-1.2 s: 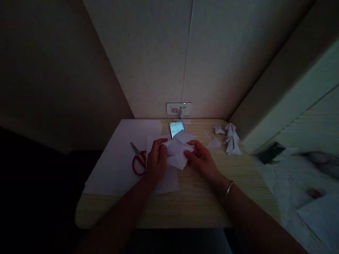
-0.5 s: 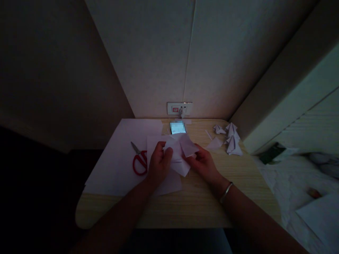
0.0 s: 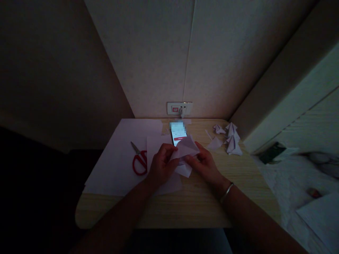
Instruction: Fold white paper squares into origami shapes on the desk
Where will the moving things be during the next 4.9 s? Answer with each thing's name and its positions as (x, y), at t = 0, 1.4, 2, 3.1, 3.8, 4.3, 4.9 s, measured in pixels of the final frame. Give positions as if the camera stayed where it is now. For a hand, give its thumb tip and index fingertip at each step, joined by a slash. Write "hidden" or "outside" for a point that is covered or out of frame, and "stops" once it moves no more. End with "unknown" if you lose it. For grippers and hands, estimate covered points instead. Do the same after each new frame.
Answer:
creased white origami paper: (184, 152) (182, 153) (184, 151) (181, 163) (180, 163) (183, 156) (181, 165)
left hand: (180, 158)/(176, 152) (176, 148)/(176, 146) (177, 149)/(176, 148) (173, 149)/(173, 148) (174, 148)/(174, 156) (179, 152)/(177, 152) (179, 155)/(180, 155)
right hand: (185, 158)/(182, 154) (186, 158)/(181, 156) (190, 153)/(182, 154) (189, 148)/(182, 148) (185, 152)/(185, 155) (191, 147)/(191, 151) (188, 151)/(185, 151)

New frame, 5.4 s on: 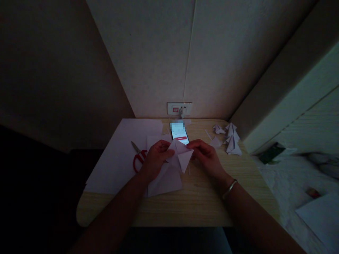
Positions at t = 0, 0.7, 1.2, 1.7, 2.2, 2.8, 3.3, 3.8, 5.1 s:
creased white origami paper: (180, 155) (176, 151) (181, 156) (178, 151) (184, 154) (177, 153) (176, 147) (176, 148) (181, 153)
left hand: (175, 151)/(171, 147) (171, 148)/(168, 137) (180, 155)/(178, 143) (174, 151)/(175, 140) (179, 156)/(178, 140) (169, 145)/(168, 146) (163, 141)/(163, 150) (164, 143)/(166, 147) (176, 149)/(176, 141)
right hand: (191, 148)/(188, 149) (189, 156)/(185, 156) (194, 148)/(193, 151) (189, 151)/(187, 142) (201, 144)/(200, 137) (193, 146)/(191, 134) (185, 150)/(189, 148) (181, 157)/(182, 150) (189, 153)/(189, 147)

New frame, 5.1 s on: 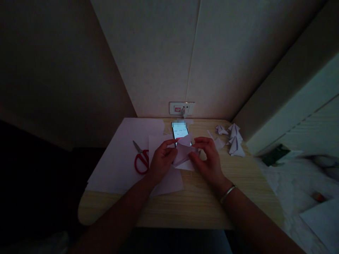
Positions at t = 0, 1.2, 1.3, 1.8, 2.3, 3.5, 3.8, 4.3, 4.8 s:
left hand: (178, 149)/(178, 141) (177, 150)/(178, 144) (177, 150)/(177, 144) (183, 151)/(182, 149) (181, 150)/(180, 147) (174, 144)/(177, 143) (173, 144)/(174, 144) (180, 150)/(178, 143) (172, 143)/(176, 143)
right hand: (191, 154)/(192, 148) (185, 157)/(181, 155) (185, 157)/(183, 155) (186, 153)/(184, 154) (186, 153)/(185, 153) (191, 148)/(191, 143) (183, 158)/(180, 146) (187, 152)/(183, 152) (187, 155)/(181, 143)

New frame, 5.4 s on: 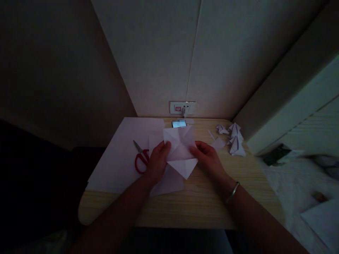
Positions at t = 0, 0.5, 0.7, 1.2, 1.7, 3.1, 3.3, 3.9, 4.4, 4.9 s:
creased white origami paper: (180, 149) (183, 141) (182, 148) (181, 148) (181, 142) (180, 145) (181, 147) (181, 151) (179, 148) (179, 157)
left hand: (171, 142)/(174, 141) (174, 145)/(169, 138) (172, 146)/(171, 137) (174, 146)/(167, 132) (172, 144)/(171, 137) (173, 147)/(173, 135) (174, 147)/(174, 135) (177, 153)/(174, 148) (173, 144)/(171, 140) (177, 147)/(177, 147)
right hand: (190, 148)/(188, 146) (192, 149)/(207, 127) (192, 163)/(192, 143) (193, 158)/(191, 155) (196, 155)/(190, 151) (192, 151)/(189, 155) (190, 149)/(193, 156) (189, 150)/(191, 145) (187, 150)/(186, 144) (185, 154)/(184, 151)

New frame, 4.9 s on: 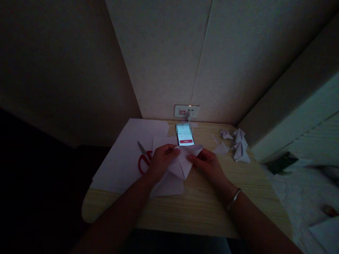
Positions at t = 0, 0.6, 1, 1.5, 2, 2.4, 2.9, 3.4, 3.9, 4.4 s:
creased white origami paper: (183, 160) (182, 164) (182, 161) (181, 159) (180, 151) (179, 155) (183, 162) (183, 164) stops
left hand: (181, 150)/(180, 149) (182, 151)/(177, 150) (180, 150)/(176, 149) (177, 147)/(175, 149) (176, 145)/(170, 138) (177, 148)/(176, 144) (185, 156)/(185, 144) (181, 150)/(185, 150) (182, 151)/(184, 155) (184, 154)/(187, 152)
right hand: (188, 157)/(187, 154) (191, 161)/(190, 165) (187, 162)/(191, 152) (184, 162)/(186, 165) (187, 159)/(194, 155) (188, 164)/(184, 157) (190, 157)/(191, 158) (189, 160)/(188, 158) (189, 160)/(191, 163) (190, 158)/(195, 159)

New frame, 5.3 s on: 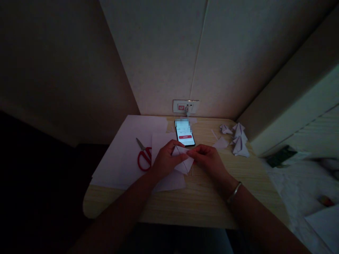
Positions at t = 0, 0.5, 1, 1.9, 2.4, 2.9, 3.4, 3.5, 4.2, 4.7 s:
creased white origami paper: (183, 160) (184, 161) (184, 158) (182, 148) (186, 143) (184, 149) (189, 153) (190, 152) (189, 148) (187, 147)
left hand: (188, 155)/(183, 148) (186, 158)/(185, 141) (186, 153)/(183, 142) (181, 148)/(180, 138) (176, 141)/(174, 143) (187, 153)/(180, 145) (189, 157)/(184, 149) (188, 157)/(185, 149) (184, 154)/(185, 145) (183, 151)/(185, 143)
right hand: (188, 152)/(191, 156) (190, 153)/(192, 157) (195, 148)/(192, 144) (194, 149)/(191, 148) (192, 146)/(195, 145) (189, 153)/(191, 148) (195, 154)/(190, 150) (193, 154)/(190, 147) (192, 153)/(193, 152) (191, 154)/(192, 151)

